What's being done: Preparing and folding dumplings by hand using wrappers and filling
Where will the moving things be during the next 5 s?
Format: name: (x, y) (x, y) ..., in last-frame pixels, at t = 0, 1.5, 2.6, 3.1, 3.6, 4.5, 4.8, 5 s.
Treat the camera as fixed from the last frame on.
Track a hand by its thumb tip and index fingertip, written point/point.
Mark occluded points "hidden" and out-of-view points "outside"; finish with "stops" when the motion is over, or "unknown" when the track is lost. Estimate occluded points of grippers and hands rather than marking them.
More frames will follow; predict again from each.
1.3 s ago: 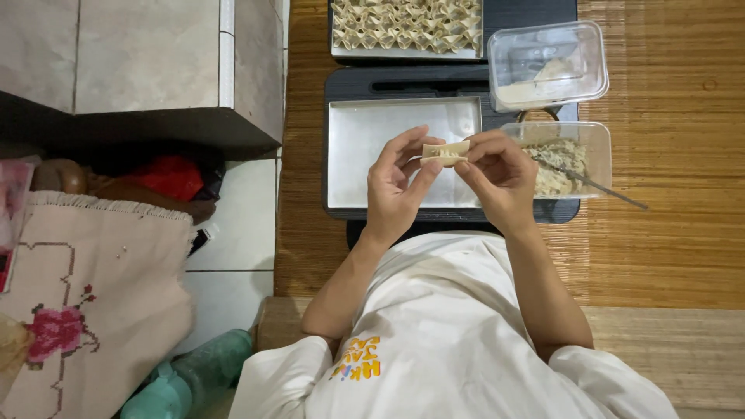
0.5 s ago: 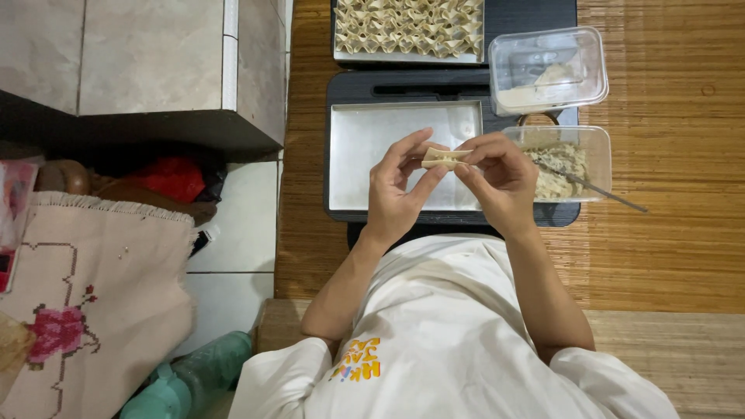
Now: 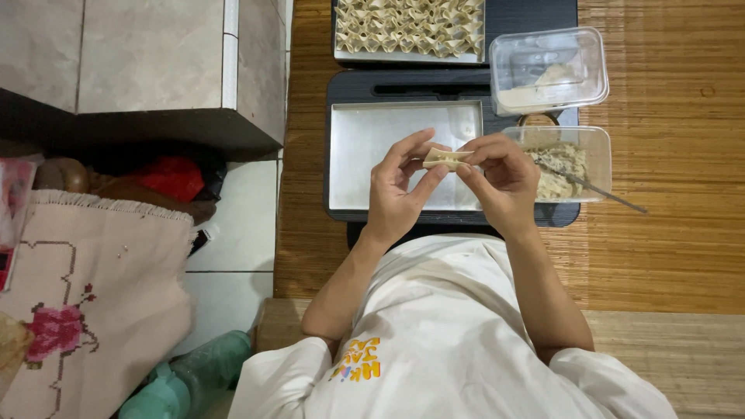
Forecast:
right hand: (460, 165)/(472, 162) (462, 162)/(474, 159) (462, 161)/(473, 158) (451, 170)/(467, 171) (462, 168)/(473, 164) (455, 149)/(463, 148) (465, 146)/(471, 144) (473, 144)/(476, 149)

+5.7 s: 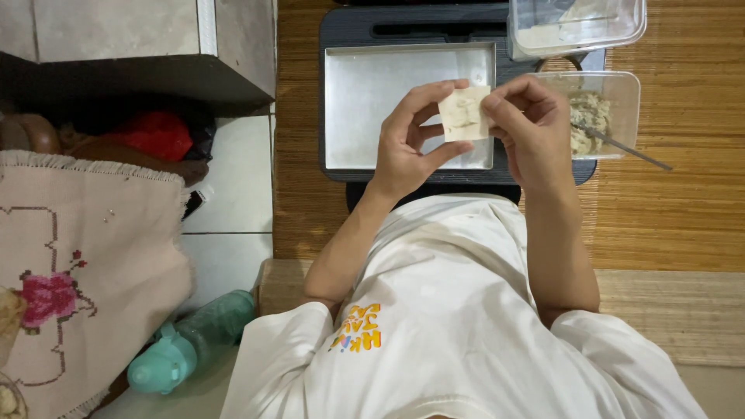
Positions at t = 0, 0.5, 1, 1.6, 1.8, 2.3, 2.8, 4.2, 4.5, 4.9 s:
pale yellow dumpling wrapper with filling: (464, 113) (461, 116) (449, 110) (459, 109) (459, 109) (458, 109) (459, 108) (466, 113) stops
left hand: (473, 148)/(454, 92) (467, 145)/(445, 95) (456, 124)/(427, 79) (462, 121)/(437, 73) (464, 122)/(436, 70) (463, 122)/(438, 72) (464, 119)/(439, 69) (467, 123)/(443, 85) (474, 123)/(455, 85) (472, 118)/(453, 84)
right hand: (487, 98)/(491, 105) (480, 104)/(487, 108) (463, 140)/(479, 114) (472, 111)/(485, 110) (473, 108)/(486, 111) (475, 111)/(487, 111) (472, 111)/(487, 108) (485, 116)/(521, 109) (485, 127)/(524, 120) (472, 133)/(508, 121)

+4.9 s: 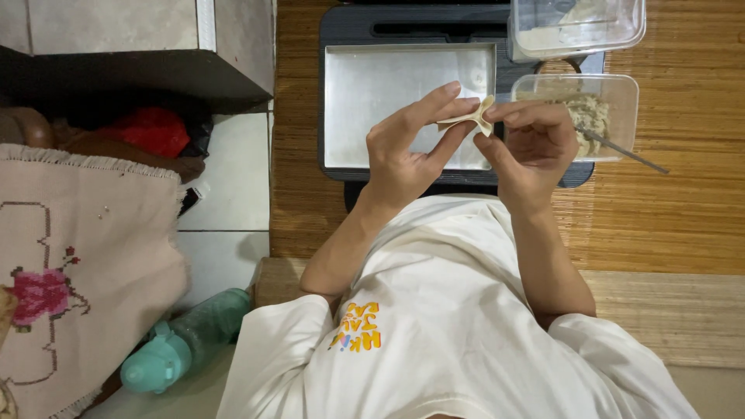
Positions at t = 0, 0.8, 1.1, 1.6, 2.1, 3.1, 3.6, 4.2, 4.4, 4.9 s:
pale yellow dumpling wrapper with filling: (475, 116) (464, 106) (451, 95) (451, 101) (465, 110) (463, 106) (472, 113) (474, 118) (464, 107) (482, 105)
left hand: (478, 117)/(461, 83) (461, 117)/(463, 92) (444, 105)/(444, 84) (448, 112)/(441, 102) (436, 108)/(452, 83) (444, 108)/(457, 99) (463, 124)/(463, 111) (464, 125)/(464, 117) (452, 116)/(451, 106) (460, 123)/(450, 100)
right hand: (476, 132)/(512, 121) (481, 93)/(500, 79) (480, 116)/(481, 123) (473, 105)/(476, 103) (478, 112)/(490, 101) (476, 121)/(501, 94) (479, 113)/(504, 90) (480, 117)/(508, 95) (475, 121)/(517, 99) (486, 114)/(493, 105)

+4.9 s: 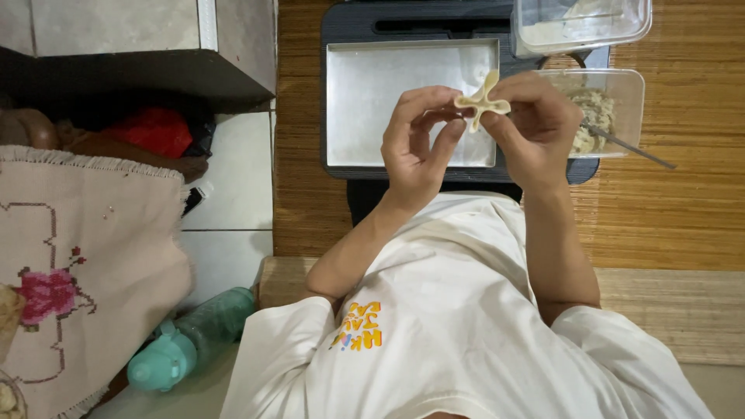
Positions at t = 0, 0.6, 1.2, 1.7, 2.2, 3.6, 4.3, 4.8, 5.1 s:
pale yellow dumpling wrapper with filling: (482, 102) (476, 112) (484, 106) (477, 117) (465, 107) (458, 111) (458, 107) (468, 111) (470, 112)
left hand: (460, 121)/(449, 98) (470, 119)/(466, 108) (461, 125)/(452, 104) (472, 125)/(467, 109) (462, 114)/(458, 99) (456, 116)/(457, 105) (453, 115)/(449, 101) (461, 115)/(459, 100) (463, 118)/(464, 103)
right hand: (487, 111)/(493, 102) (478, 114)/(484, 109) (490, 108)/(502, 99) (482, 116)/(487, 109) (462, 133)/(489, 113) (464, 115)/(466, 107) (454, 122)/(473, 106) (471, 112)/(478, 103) (473, 113)/(478, 105)

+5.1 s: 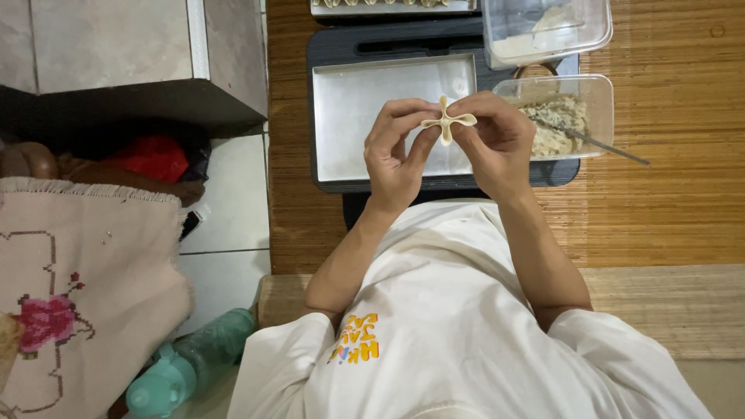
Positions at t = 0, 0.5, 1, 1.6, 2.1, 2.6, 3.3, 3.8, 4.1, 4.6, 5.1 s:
pale yellow dumpling wrapper with filling: (446, 120) (453, 105) (448, 114) (452, 101) (454, 111) (447, 106) (450, 113) (446, 107) (457, 105) (455, 110) (444, 104)
left hand: (439, 125)/(439, 111) (436, 126)/(440, 109) (446, 121)/(443, 107) (444, 118)/(441, 104) (445, 117)/(445, 105) (439, 117)/(440, 106) (445, 118)/(440, 100) (438, 112)/(436, 103) (439, 121)/(435, 106) (445, 117)/(448, 106) (435, 112)/(434, 97)
right hand: (450, 121)/(455, 113) (451, 113)/(464, 103) (454, 118)/(458, 108) (454, 110)/(468, 102) (456, 114)/(466, 103) (459, 113)/(495, 97) (457, 114)/(461, 103) (439, 136)/(465, 112) (462, 110)/(472, 106) (463, 108)/(465, 104) (437, 130)/(461, 110)

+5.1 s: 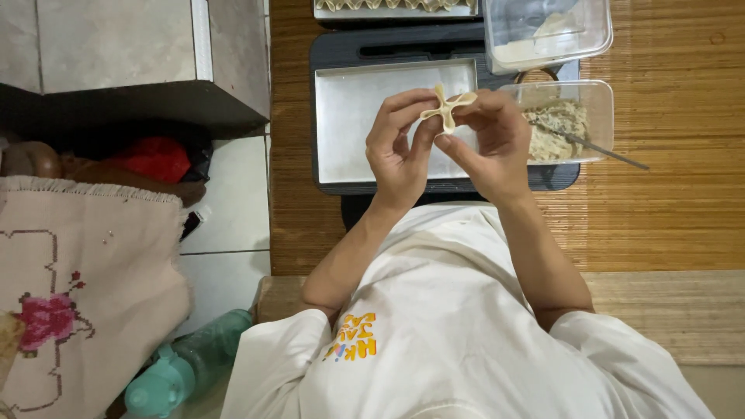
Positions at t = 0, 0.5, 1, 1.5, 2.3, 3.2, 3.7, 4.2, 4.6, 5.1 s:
left hand: (436, 116)/(436, 101) (439, 119)/(433, 97) (444, 117)/(440, 102) (435, 122)/(442, 104) (432, 119)/(434, 109) (439, 124)/(436, 109) (438, 121)/(437, 111) (433, 123)/(431, 110) (442, 124)/(444, 115) (428, 119)/(429, 108)
right hand: (438, 134)/(463, 114) (455, 114)/(465, 106) (450, 117)/(457, 106) (458, 112)/(466, 106) (456, 117)/(465, 96) (455, 119)/(456, 108) (454, 118)/(464, 101) (456, 114)/(463, 109) (457, 117)/(460, 112) (437, 139)/(459, 118)

